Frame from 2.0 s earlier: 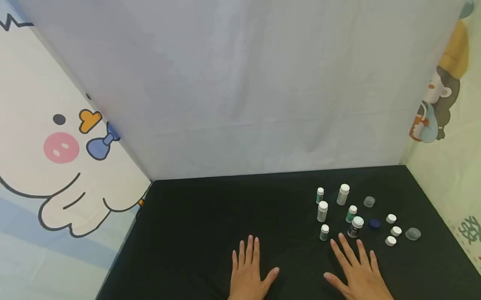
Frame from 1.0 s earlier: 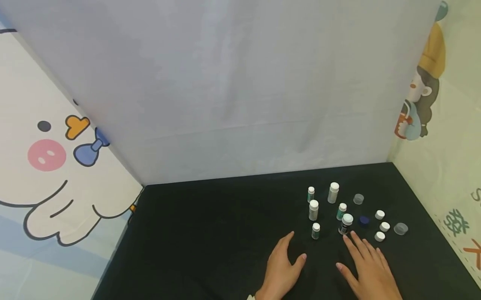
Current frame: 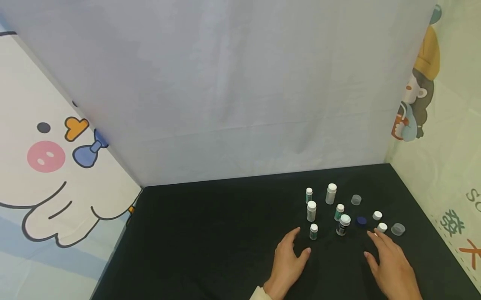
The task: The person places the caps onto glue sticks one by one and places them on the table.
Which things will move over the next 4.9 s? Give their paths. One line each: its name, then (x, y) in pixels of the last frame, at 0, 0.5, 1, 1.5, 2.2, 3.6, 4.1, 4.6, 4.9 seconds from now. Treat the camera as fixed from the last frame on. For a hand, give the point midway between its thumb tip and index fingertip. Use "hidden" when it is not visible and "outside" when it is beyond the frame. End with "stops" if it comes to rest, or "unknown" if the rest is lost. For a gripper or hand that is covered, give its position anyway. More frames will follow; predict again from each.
small green-label glue stick: (313, 232) (313, 232) (313, 232) (313, 232) (312, 232) (301, 239) (295, 239) (291, 239) (289, 240)
small white cap: (377, 237) (377, 237) (377, 237) (377, 237) (376, 238) (353, 242) (331, 238) (312, 234) (302, 235)
left hand: (298, 233) (302, 230) (304, 227) (307, 226) (309, 227) (298, 234) (292, 235) (288, 234) (286, 235)
right hand: (356, 238) (365, 235) (365, 234) (365, 234) (364, 232) (343, 238) (322, 233) (304, 230) (294, 231)

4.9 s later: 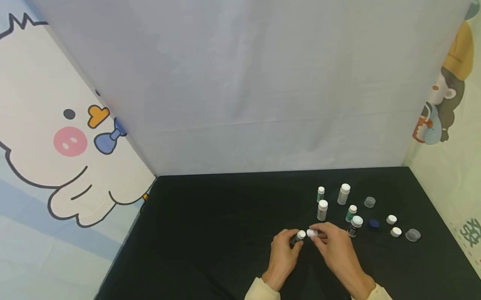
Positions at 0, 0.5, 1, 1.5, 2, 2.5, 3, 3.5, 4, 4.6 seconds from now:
small green-label glue stick: (298, 238) (294, 238) (293, 239) (292, 240) (290, 238) (283, 233) (280, 231) (278, 227) (271, 215) (264, 205)
small white cap: (312, 233) (304, 234) (302, 234) (299, 235) (294, 233) (287, 227) (284, 225) (282, 222) (274, 209) (267, 198)
left hand: (295, 232) (292, 232) (291, 232) (291, 233) (288, 235) (282, 231) (278, 231) (276, 227) (269, 213) (262, 201)
right hand: (304, 229) (296, 229) (293, 229) (289, 228) (284, 227) (280, 221) (276, 220) (274, 218) (267, 206) (262, 193)

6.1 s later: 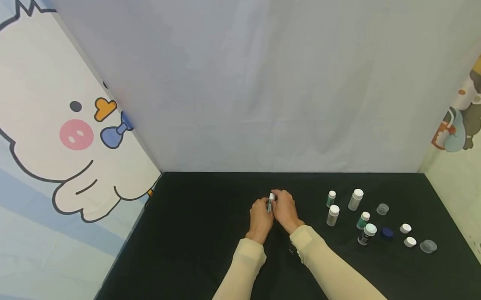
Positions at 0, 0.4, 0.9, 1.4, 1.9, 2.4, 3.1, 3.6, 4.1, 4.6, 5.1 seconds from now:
left hand: (266, 200) (267, 201) (266, 201) (274, 209) (287, 216) (293, 215) (302, 215) (310, 214) (314, 214) (318, 213) (322, 212)
right hand: (267, 193) (267, 193) (268, 194) (267, 197) (278, 205) (294, 215) (319, 229) (338, 234) (354, 239) (378, 241) (404, 243)

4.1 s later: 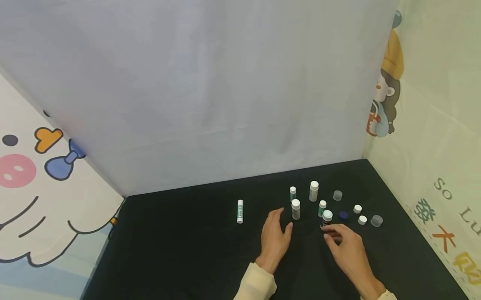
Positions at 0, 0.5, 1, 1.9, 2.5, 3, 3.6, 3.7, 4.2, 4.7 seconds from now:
large white glue stick: (296, 210) (296, 210) (296, 210) (295, 209) (294, 211) (293, 213) (289, 215) (288, 216) (284, 217) (283, 219)
clear plastic cap: (377, 221) (377, 221) (377, 221) (377, 221) (378, 223) (378, 225) (372, 228) (370, 229) (363, 233) (356, 238)
left hand: (281, 211) (284, 209) (287, 208) (290, 204) (291, 206) (290, 207) (285, 210) (284, 210) (281, 213) (280, 215)
right hand: (316, 227) (336, 225) (357, 222) (365, 215) (367, 217) (369, 219) (362, 222) (360, 222) (353, 227) (345, 231)

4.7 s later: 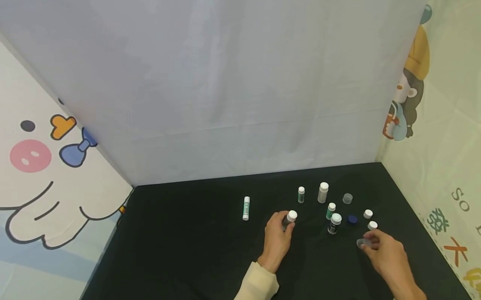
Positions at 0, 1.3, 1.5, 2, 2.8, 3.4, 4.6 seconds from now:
large white glue stick: (289, 219) (284, 225) (283, 226) (282, 228) (281, 230) stops
clear plastic cap: (364, 243) (321, 238) (314, 234) (302, 227) (293, 225) (290, 227) (285, 229)
left hand: (286, 214) (281, 221) (280, 222) (279, 224) (278, 225) (280, 225) (278, 231)
right hand: (353, 235) (312, 232) (306, 229) (296, 224) (286, 222) (283, 221) (277, 222)

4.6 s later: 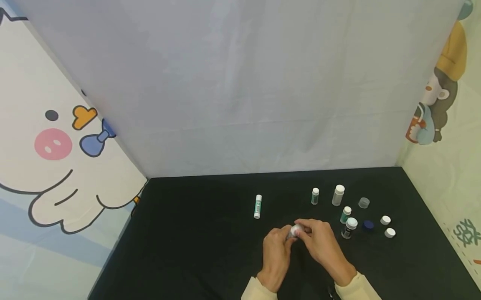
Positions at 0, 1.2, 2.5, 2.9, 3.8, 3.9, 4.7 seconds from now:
large white glue stick: (292, 234) (283, 218) (275, 209) (274, 208) stops
clear plastic cap: (298, 230) (288, 212) (277, 199) (274, 198) stops
left hand: (289, 232) (280, 214) (269, 208) stops
right hand: (289, 222) (281, 206) (271, 193) (269, 192) (267, 193) (267, 193) (273, 195)

